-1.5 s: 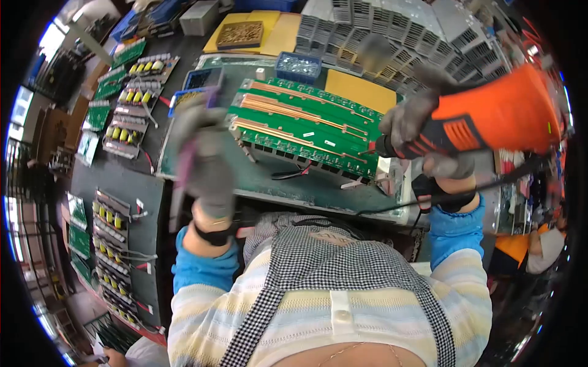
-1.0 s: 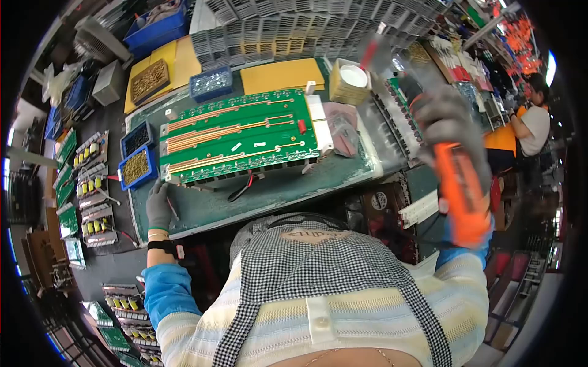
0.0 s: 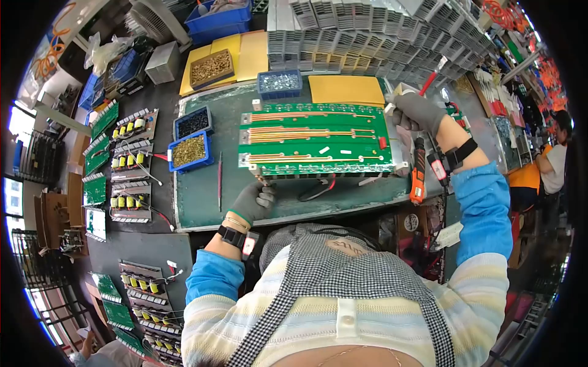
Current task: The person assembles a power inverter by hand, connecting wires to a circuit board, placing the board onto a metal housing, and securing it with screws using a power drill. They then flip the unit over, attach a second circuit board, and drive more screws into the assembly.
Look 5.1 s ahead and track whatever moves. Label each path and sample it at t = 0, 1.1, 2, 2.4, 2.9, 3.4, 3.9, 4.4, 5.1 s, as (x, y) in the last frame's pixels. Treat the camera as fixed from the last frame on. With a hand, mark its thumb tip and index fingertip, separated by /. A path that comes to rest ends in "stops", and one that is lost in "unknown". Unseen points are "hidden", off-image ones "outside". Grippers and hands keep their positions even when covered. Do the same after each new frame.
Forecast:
inverter assembly with metal legs: (317, 139) (315, 146) (323, 158) stops
green circuit board with black wires: (491, 269) (491, 269) (491, 269) (510, 268) (561, 190) (507, 145) (473, 122) (417, 125) (372, 136)
left hand: (266, 181)/(266, 184) (239, 109)/(241, 105) (464, 145)/(455, 118) (495, 161)/(492, 153) (531, 208)/(529, 194) (425, 165)/(433, 143) (290, 97)/(336, 101) (263, 151)/(258, 145) (292, 135)/(291, 138)
right hand: (388, 98)/(397, 118) (360, 186)/(359, 185) (479, 264)/(475, 266) (502, 268)/(501, 268) (528, 212)/(529, 204) (510, 131)/(521, 111) (524, 110)/(522, 98) (487, 91)/(467, 87) (422, 101)/(407, 101)

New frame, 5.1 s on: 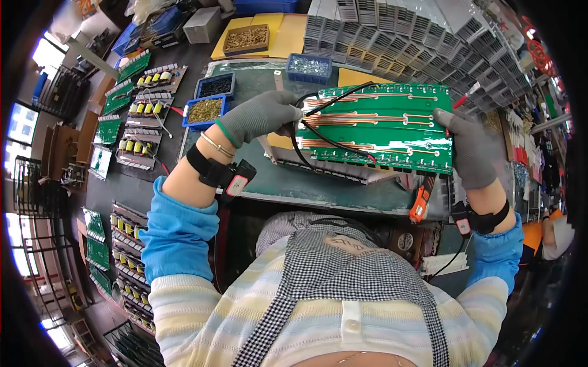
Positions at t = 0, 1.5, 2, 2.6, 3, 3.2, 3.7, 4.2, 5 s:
green circuit board with black wires: (377, 128) (346, 120) (336, 135) (331, 131) (329, 131) (329, 131) (329, 133) (330, 135) (326, 137)
left hand: (302, 113)/(301, 117) (349, 139)/(345, 109) (327, 138)/(328, 111) (266, 110)/(270, 110) (268, 112)/(274, 117) stops
right hand: (440, 111)/(425, 109) (405, 104)/(398, 113) (388, 145)/(390, 155) (390, 145)/(390, 127) (382, 158)/(383, 140) (382, 155)/(384, 144) stops

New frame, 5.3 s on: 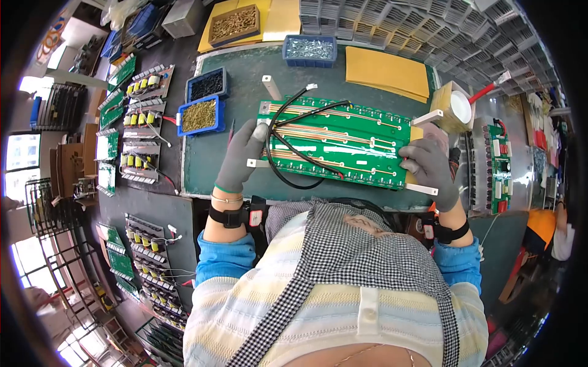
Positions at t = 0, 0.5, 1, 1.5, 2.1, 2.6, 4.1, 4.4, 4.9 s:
orange and black power drill: (454, 167) (454, 167) (454, 180) (454, 193) (443, 192) (514, 269) (508, 260) (517, 223) (517, 159)
left hand: (266, 125)/(272, 125) (267, 124)/(271, 129) (212, 119)/(218, 110) (201, 112)/(194, 107) (187, 111)/(186, 109) (175, 127)/(176, 125) (363, 183)/(377, 175) (373, 172)/(383, 157) (369, 148)/(366, 142)
right hand: (404, 164)/(405, 153) (404, 165)/(404, 153) (409, 169)/(407, 147) (468, 167)/(470, 156) (450, 188)/(449, 179) (494, 247)/(515, 221) (518, 256)/(518, 234) (531, 219)/(523, 193) (500, 145)/(525, 114)

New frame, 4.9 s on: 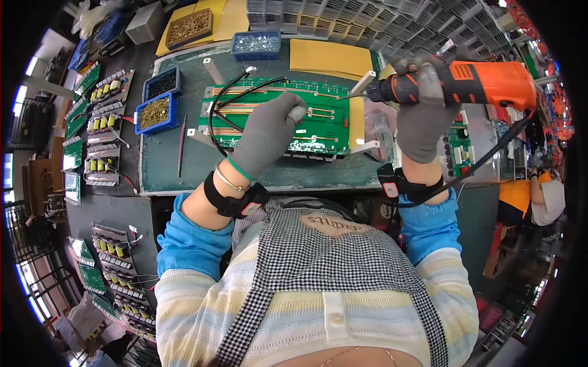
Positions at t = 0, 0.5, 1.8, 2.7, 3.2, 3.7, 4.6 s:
orange and black power drill: (452, 84) (431, 65) (440, 117) (336, 71) (297, 69) (255, 92) (210, 59)
left hand: (303, 111)/(301, 108) (303, 110)/(300, 109) (267, 116)/(280, 129) (255, 156)/(248, 130) (252, 153)/(245, 145) (248, 151)/(243, 145) (253, 152)/(246, 143)
right hand: (426, 70)/(453, 47) (389, 60)/(411, 28) (432, 108)/(458, 39) (288, 67)/(337, 14) (248, 79)/(286, 10) (214, 128)/(213, 46) (196, 126)/(181, 83)

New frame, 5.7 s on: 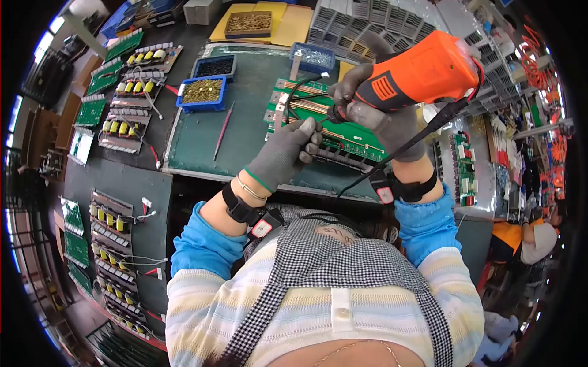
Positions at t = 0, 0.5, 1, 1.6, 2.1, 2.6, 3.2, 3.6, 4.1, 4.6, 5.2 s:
orange and black power drill: (397, 84) (477, 130) (483, 153) (479, 160) (471, 150) (459, 113) (485, 118) (477, 119) (468, 105) (429, 65) (401, 45)
left hand: (309, 122)/(318, 129) (338, 123)/(345, 130) (357, 123)/(355, 138) (359, 128)/(364, 125) (357, 120)/(365, 121) (359, 116)/(367, 121) (368, 111)/(368, 128) (359, 103)/(357, 121) (355, 109)/(351, 101) (293, 78)/(289, 62) (299, 98)/(298, 90)
right hand: (353, 103)/(368, 37) (466, 127)/(485, 83) (474, 143)/(472, 134) (461, 146)/(471, 133) (437, 137)/(459, 119) (417, 120)/(420, 111) (496, 123)/(484, 98) (486, 112)/(491, 86) (482, 95)/(481, 82) (402, 51)/(430, 40) (377, 39)/(393, 30)

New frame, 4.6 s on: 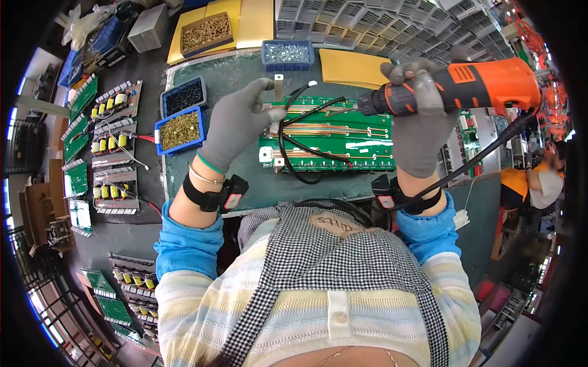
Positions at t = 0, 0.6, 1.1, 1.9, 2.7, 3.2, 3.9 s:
orange and black power drill: (452, 90) (413, 57) (351, 28) (460, 83) (436, 141) (406, 144) (394, 140)
left hand: (279, 109)/(268, 87) (292, 128)/(287, 117) (294, 123)/(290, 116) (219, 127)/(219, 111) (264, 150)/(268, 134) (301, 161)/(304, 153) (310, 153)/(320, 149)
right hand: (422, 77)/(448, 46) (382, 54)/(396, 30) (324, 52)/(318, 41) (418, 97)/(409, 30) (394, 149)/(424, 78) (327, 161)/(336, 138) (410, 164)/(408, 79)

